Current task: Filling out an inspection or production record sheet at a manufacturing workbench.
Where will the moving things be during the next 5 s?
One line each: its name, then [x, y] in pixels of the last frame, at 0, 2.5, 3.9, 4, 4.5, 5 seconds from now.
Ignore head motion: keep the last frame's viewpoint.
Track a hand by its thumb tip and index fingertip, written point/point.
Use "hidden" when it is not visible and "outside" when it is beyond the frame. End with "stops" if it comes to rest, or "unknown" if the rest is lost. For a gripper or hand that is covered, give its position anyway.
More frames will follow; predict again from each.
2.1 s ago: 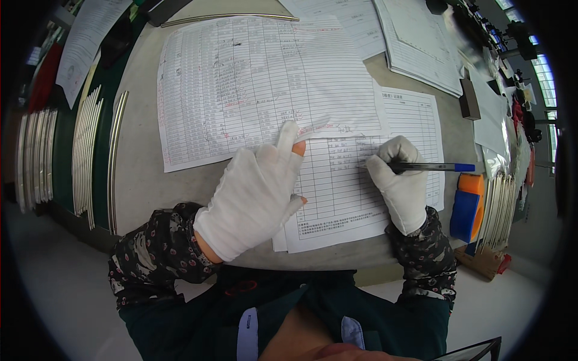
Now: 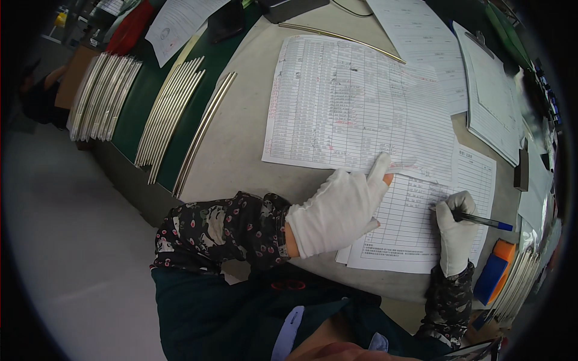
left hand: [368, 223]/[381, 174] [354, 222]/[376, 178] stops

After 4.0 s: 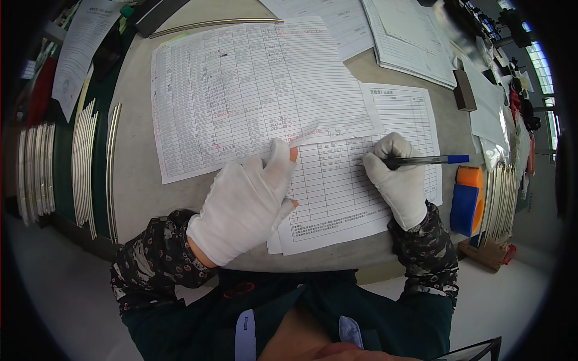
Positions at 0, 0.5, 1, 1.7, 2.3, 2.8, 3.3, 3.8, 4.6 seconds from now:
ballpoint pen with blue cap: [421, 161] [422, 160] [424, 158] [422, 159] [424, 157] [435, 159] [426, 160] stops
right hand: [366, 156]/[379, 164] [366, 157]/[380, 165] [370, 154]/[384, 163] [367, 158]/[383, 164] [369, 156]/[384, 163] [385, 151]/[397, 160] [371, 154]/[386, 162] unknown

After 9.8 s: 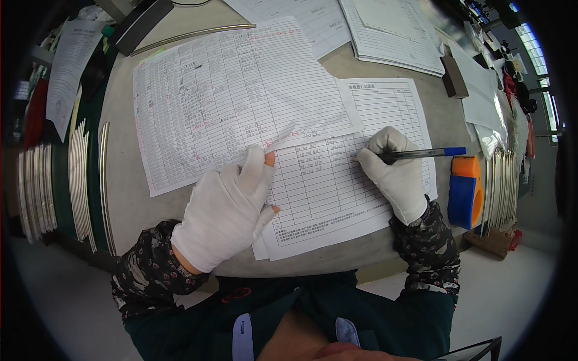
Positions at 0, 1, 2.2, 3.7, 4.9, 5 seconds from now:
ballpoint pen with blue cap: hidden [418, 154] hidden [443, 146] [423, 153] [423, 152]
left hand: [268, 210]/[268, 156] [268, 210]/[268, 157] [268, 209]/[266, 157] [260, 209]/[261, 156] [251, 211]/[250, 157] [251, 211]/[250, 157]

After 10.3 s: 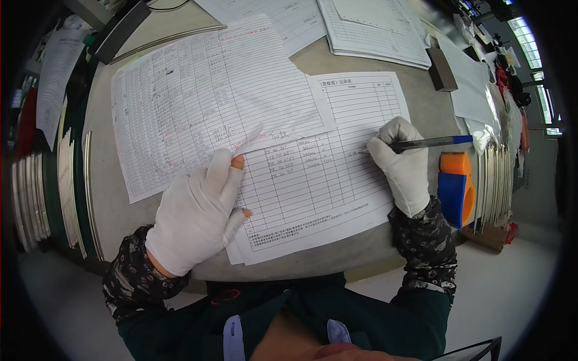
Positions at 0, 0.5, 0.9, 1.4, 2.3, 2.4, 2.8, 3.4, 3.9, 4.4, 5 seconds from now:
ballpoint pen with blue cap: [424, 143] [420, 145] [422, 144] [455, 142] [447, 138] [447, 140] [447, 140] [448, 140] [448, 140] [451, 138] [454, 141]
left hand: [239, 215]/[236, 159] [236, 215]/[232, 161] [237, 215]/[231, 160] [230, 215]/[226, 160] [224, 216]/[221, 160] [224, 216]/[222, 160] [224, 215]/[221, 160] [217, 218]/[220, 161] [217, 219]/[220, 161] [221, 218]/[219, 162] [232, 213]/[227, 158]
right hand: [368, 142]/[384, 151] [365, 143]/[380, 152] [366, 142]/[383, 151] [414, 128]/[422, 138] [403, 131]/[413, 141] [403, 132]/[413, 141] [402, 132]/[413, 141] [405, 131]/[414, 141] [404, 131]/[415, 143] [409, 130]/[418, 139] [414, 127]/[423, 139]

